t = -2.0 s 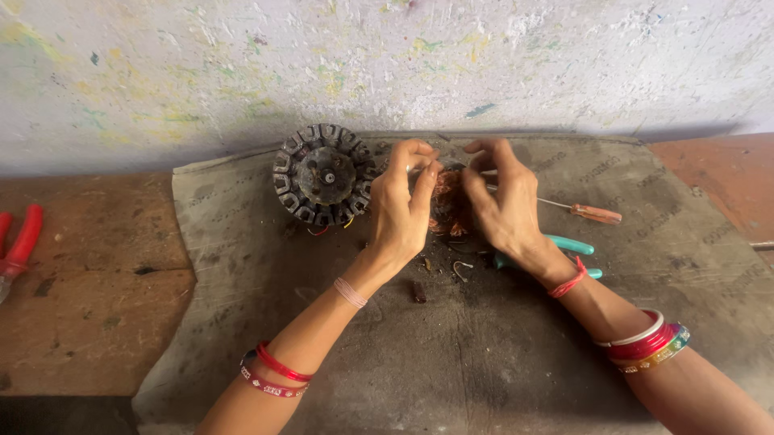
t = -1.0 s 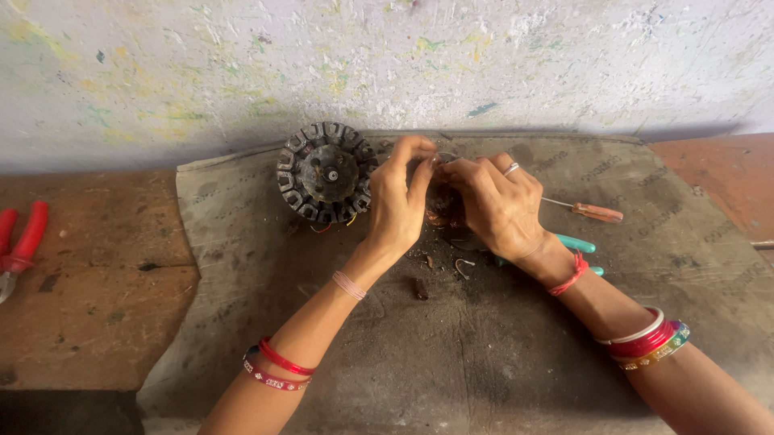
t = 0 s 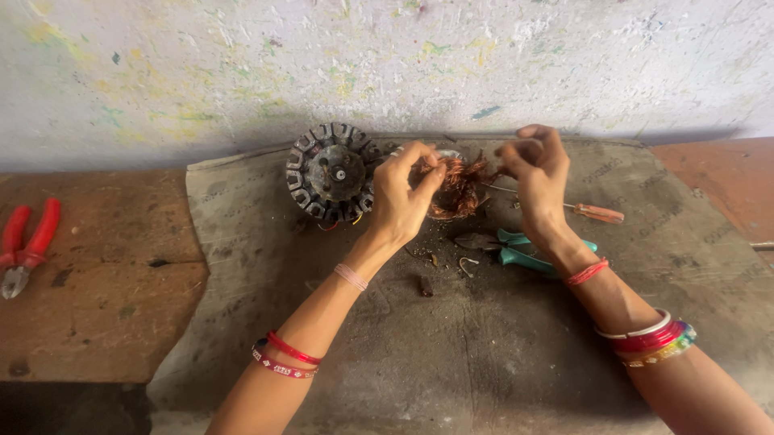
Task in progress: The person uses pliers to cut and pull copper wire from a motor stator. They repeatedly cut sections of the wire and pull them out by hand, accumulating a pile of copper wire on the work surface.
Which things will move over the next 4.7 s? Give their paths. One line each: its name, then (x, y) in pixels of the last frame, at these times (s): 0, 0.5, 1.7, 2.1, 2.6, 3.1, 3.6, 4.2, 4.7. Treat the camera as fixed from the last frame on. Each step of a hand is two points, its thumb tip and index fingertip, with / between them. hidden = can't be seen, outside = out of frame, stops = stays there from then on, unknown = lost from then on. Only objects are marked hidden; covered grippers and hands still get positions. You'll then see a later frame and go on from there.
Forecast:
small motor stator with copper windings: (433, 180) (442, 181) (446, 176) (450, 176) (445, 179) (441, 177) (441, 177) (450, 180) (451, 181)
left hand: (445, 165)/(438, 169) (437, 163)/(428, 138) (438, 162)/(440, 150) (447, 169)/(445, 156) (451, 173)/(448, 157) (445, 166)/(443, 164) (447, 161)/(448, 154) (448, 209)/(435, 147) (449, 208)/(439, 159)
right hand: (511, 151)/(520, 136) (465, 158)/(471, 151) (454, 193)/(474, 127) (447, 186)/(459, 124) (454, 185)/(462, 127) (474, 175)/(473, 129) (462, 190)/(463, 133) (460, 186)/(472, 169) (471, 189)/(479, 177)

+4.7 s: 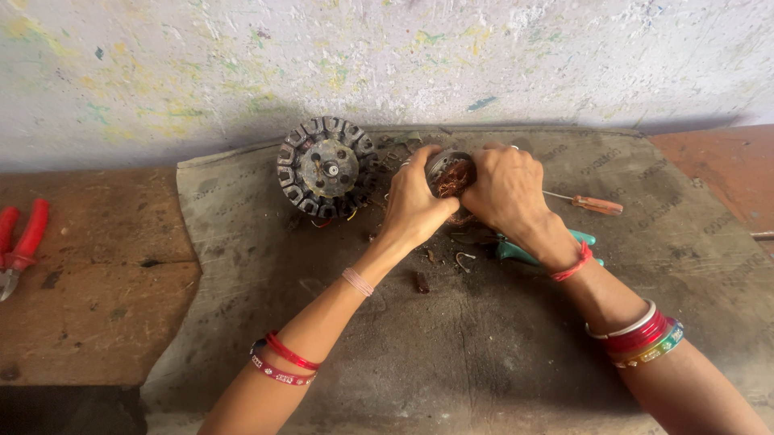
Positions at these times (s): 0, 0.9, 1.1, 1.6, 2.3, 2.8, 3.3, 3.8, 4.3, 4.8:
teal-handled cutting pliers: (507, 244) (507, 244) (507, 244) (506, 242) (498, 212) (488, 219) (488, 213) (487, 216) (490, 218) (508, 225)
small motor stator with copper windings: (451, 174) (443, 180) (439, 180) (431, 176) stops
left hand: (450, 203)/(439, 152) (455, 192)/(461, 167) (453, 189)/(454, 172) (446, 170)/(441, 170) (442, 191)/(449, 182) (440, 194)/(440, 193) (443, 187)/(445, 182) (445, 192)/(440, 178) (438, 194)/(436, 178) (442, 195)/(437, 185)
right hand: (472, 183)/(480, 170) (482, 192)/(483, 118) (511, 254)/(499, 214) (557, 262)/(532, 211) (512, 226)/(515, 257) (495, 236)/(501, 260) (492, 236)/(501, 264) (479, 261)/(496, 264) (485, 257)/(513, 270) (498, 254)/(520, 220)

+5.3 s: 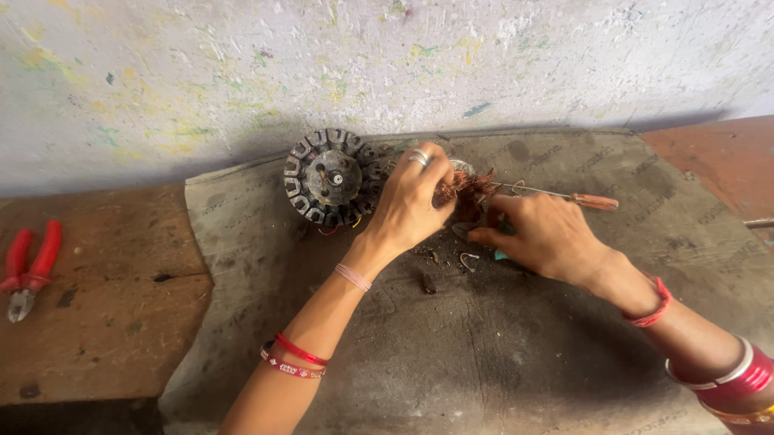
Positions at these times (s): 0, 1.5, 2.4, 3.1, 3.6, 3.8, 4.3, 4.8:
small motor stator with copper windings: (444, 188) (471, 175) (471, 176) (458, 177) (447, 179) (453, 180) (467, 178) (465, 178)
left hand: (452, 197)/(445, 182) (454, 194)/(462, 188) (460, 192)/(460, 185) (446, 190)/(448, 174) (441, 188)/(443, 180) (442, 190)/(444, 180) (444, 194)/(449, 190) (453, 192)/(450, 182)
right hand: (481, 239)/(502, 228) (467, 197)/(467, 146) (467, 197)/(470, 150) (467, 195)/(471, 150) (515, 164)/(506, 127) (481, 185)/(491, 158) (473, 193)/(480, 171) (473, 200)/(479, 149)

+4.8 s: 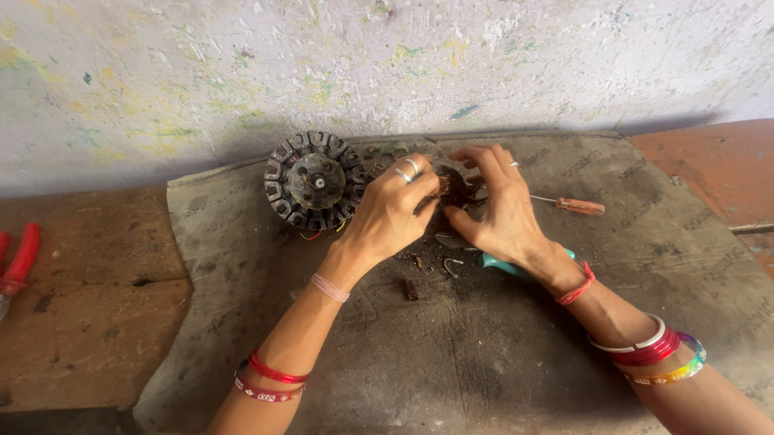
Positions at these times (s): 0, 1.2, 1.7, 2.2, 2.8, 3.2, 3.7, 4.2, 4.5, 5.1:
teal-handled cutting pliers: (492, 253) (492, 253) (485, 244) (474, 218) (466, 218) (462, 219) (466, 221) (462, 227) (482, 220) (487, 261)
small motor stator with copper windings: (446, 186) (428, 177) (420, 179) (421, 180) (416, 185) (418, 187) (420, 187) (417, 187) (417, 186) (425, 186)
left hand: (434, 200)/(432, 191) (437, 200)/(422, 144) (422, 183)/(425, 156) (418, 186)/(425, 164) (427, 186)/(427, 168) (427, 183)/(428, 169) (430, 186)/(432, 171) (430, 187)/(430, 172) (429, 187)/(431, 171) (432, 198)/(427, 170)
right hand: (454, 209)/(459, 157) (481, 247)/(470, 211) (518, 261)/(504, 240) (477, 228)/(467, 250) (470, 223)/(485, 235) (456, 226)/(473, 241) (464, 236)/(468, 257) (445, 264)/(467, 262) (507, 245)/(500, 234) (474, 200)/(478, 183)

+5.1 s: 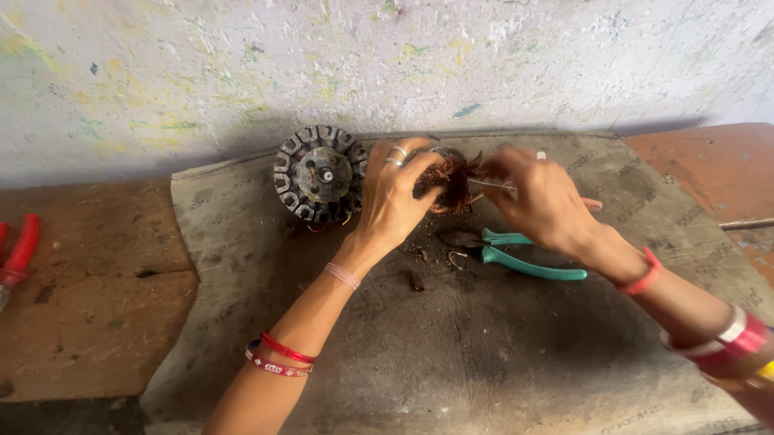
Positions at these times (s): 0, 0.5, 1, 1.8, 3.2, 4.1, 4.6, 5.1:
small motor stator with copper windings: (434, 176) (446, 175) (451, 168) (452, 168) (449, 176) (452, 174) (453, 172) (441, 175)
left hand: (441, 188)/(436, 160) (444, 177)/(442, 173) (442, 172)/(442, 165) (441, 182)/(436, 170) (413, 116)/(411, 107) (466, 159)/(450, 90) (445, 180)/(447, 149) (439, 177)/(436, 155)
right hand: (483, 189)/(486, 173) (470, 190)/(451, 138) (450, 185)/(450, 141) (451, 188)/(457, 142) (467, 196)/(455, 148) (473, 117)/(469, 110) (468, 171)/(456, 143) (448, 190)/(451, 146)

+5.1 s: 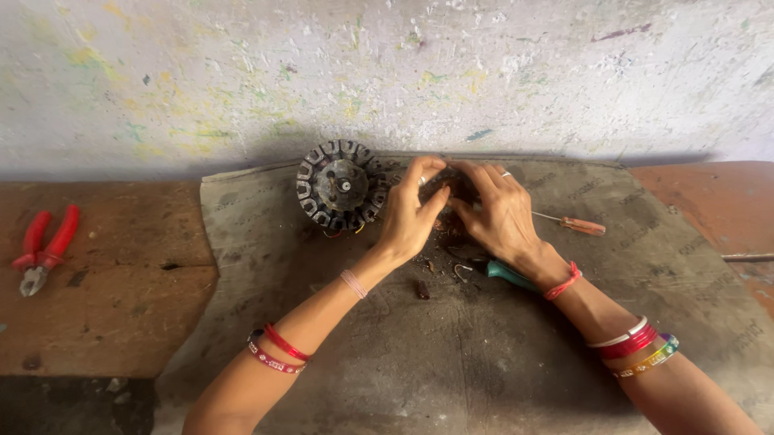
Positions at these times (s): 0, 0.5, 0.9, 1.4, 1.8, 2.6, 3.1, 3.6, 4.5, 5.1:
left hand: (446, 190)/(445, 169) (439, 182)/(449, 182) (440, 205)/(455, 172) (442, 201)/(455, 156) (453, 212)/(437, 145) (450, 209)/(457, 175) (446, 202)/(446, 187) (446, 203)/(441, 188) (445, 192)/(442, 186) (447, 192)/(444, 183)
right hand: (455, 202)/(459, 162) (485, 173)/(476, 148) (455, 202)/(464, 142) (457, 198)/(467, 143) (459, 198)/(463, 144) (467, 200)/(476, 130) (504, 248)/(503, 208) (463, 198)/(459, 186) (458, 188)/(468, 159) (477, 174)/(472, 162)

